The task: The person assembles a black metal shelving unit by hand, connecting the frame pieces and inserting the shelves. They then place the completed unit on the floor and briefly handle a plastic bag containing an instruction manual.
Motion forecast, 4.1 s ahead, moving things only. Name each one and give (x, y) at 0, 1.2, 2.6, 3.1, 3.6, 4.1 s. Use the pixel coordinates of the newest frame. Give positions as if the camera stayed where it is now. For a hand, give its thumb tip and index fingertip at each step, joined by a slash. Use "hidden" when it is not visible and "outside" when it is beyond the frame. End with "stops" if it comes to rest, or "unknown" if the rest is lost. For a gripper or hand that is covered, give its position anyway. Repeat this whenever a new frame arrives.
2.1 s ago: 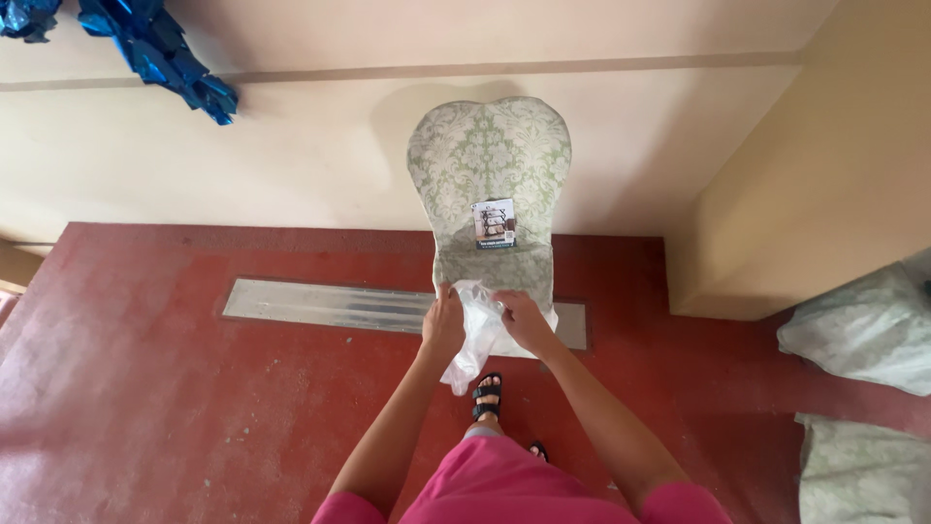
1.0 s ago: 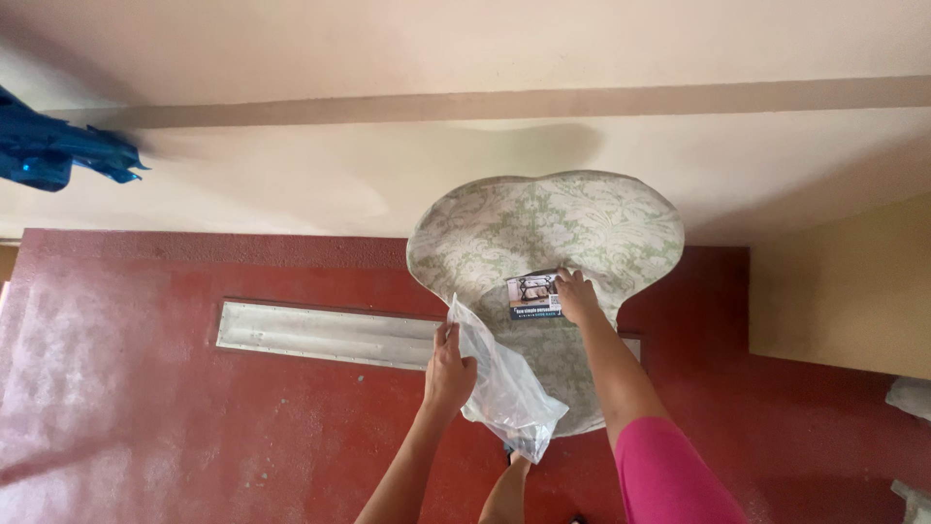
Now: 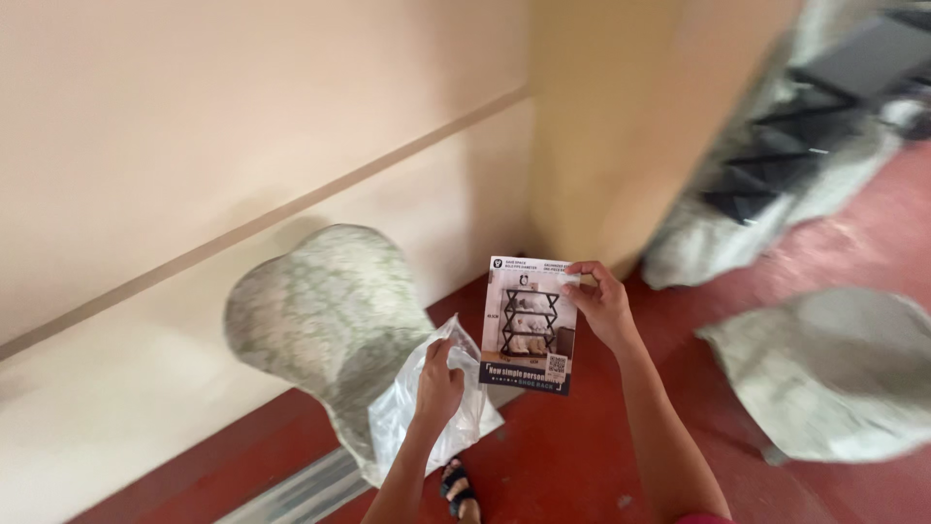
clear plastic bag: (419, 408) (828, 316) outside outside outside outside
printed instruction manual: (529, 325) outside outside outside outside outside
left hand: (454, 370)/(452, 342) (884, 266)/(871, 266) outside outside outside outside
right hand: (565, 288)/(569, 274) outside outside outside outside outside

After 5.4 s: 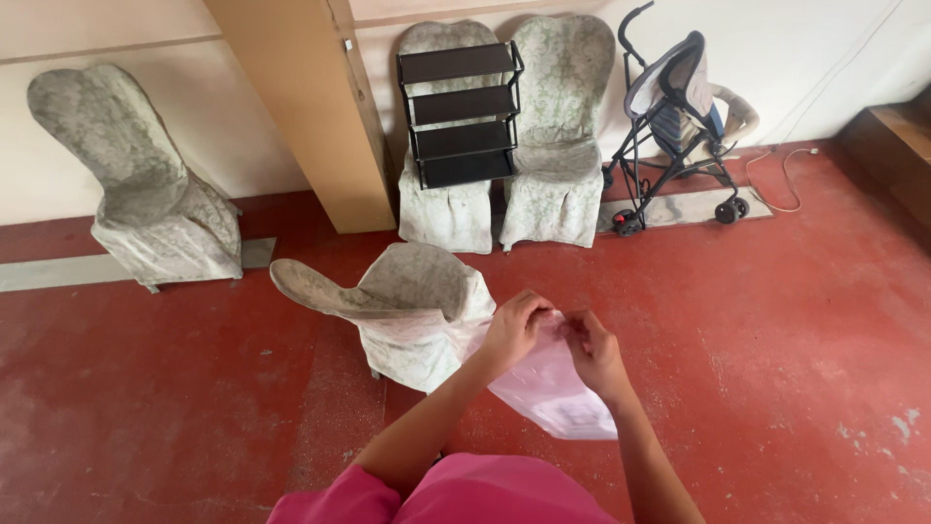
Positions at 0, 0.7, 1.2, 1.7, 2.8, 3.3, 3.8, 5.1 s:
clear plastic bag: (550, 381) (534, 332) (547, 272) (557, 220) (515, 109) (467, 42) (441, 74) hidden
printed instruction manual: (556, 390) (534, 343) (540, 288) (549, 230) (520, 96) (462, 27) (426, 65) hidden
chair with pale green cover: (404, 309) (404, 309) (404, 309) (404, 309) (404, 309) (404, 309) (404, 309) (322, 223)
left hand: (550, 315)/(548, 312) (467, 296)/(467, 295) (510, 270)/(511, 274) (515, 222)/(516, 230) (510, 163)/(508, 168) (492, 84)/(478, 90) (433, 171)/(409, 167) (312, 261)/(286, 254)
right hand: (567, 328)/(564, 321) (593, 288)/(593, 290) (603, 256)/(598, 251) (590, 237)/(584, 251) (519, 185)/(509, 176) (508, 71)/(513, 59) (457, 67)/(475, 35) (282, 258)/(277, 250)

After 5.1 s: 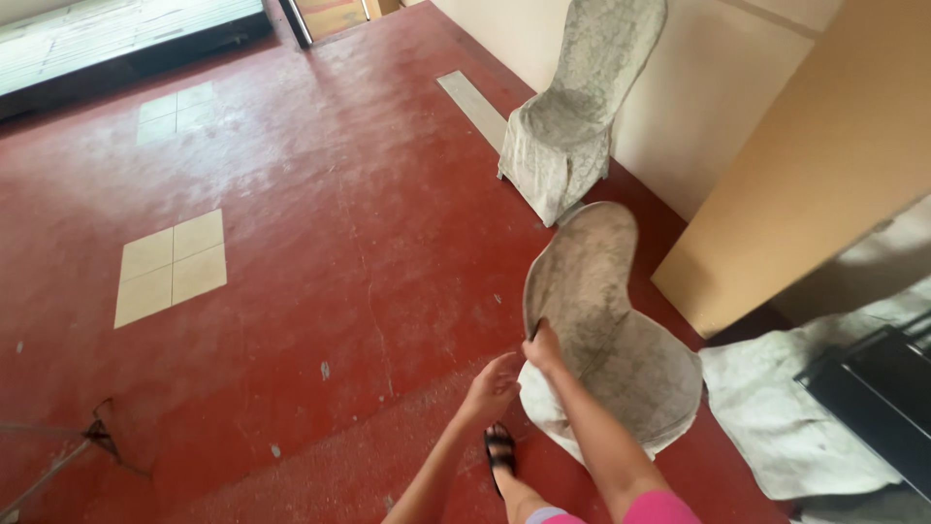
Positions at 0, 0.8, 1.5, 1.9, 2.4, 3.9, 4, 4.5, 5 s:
chair with pale green cover: (608, 338) (636, 276) (627, 217) (602, 203) (608, 147) (644, 111) (644, 111) hidden hidden
left hand: (517, 386)/(513, 351) (459, 217)/(468, 201) (495, 131)/(510, 119) (515, 100)/(530, 95) (603, 65)/(623, 63) (577, 179)/(609, 182) (564, 189)/(594, 194) (526, 247)/(558, 255) (692, 399)/(772, 494)
right hand: (526, 334)/(535, 322) (567, 220)/(590, 213) (583, 167)/(601, 169) (588, 142)/(609, 151) (612, 96)/(624, 106) (542, 194)/(553, 200) (531, 203)/(541, 209) (421, 259)/(420, 274) unknown

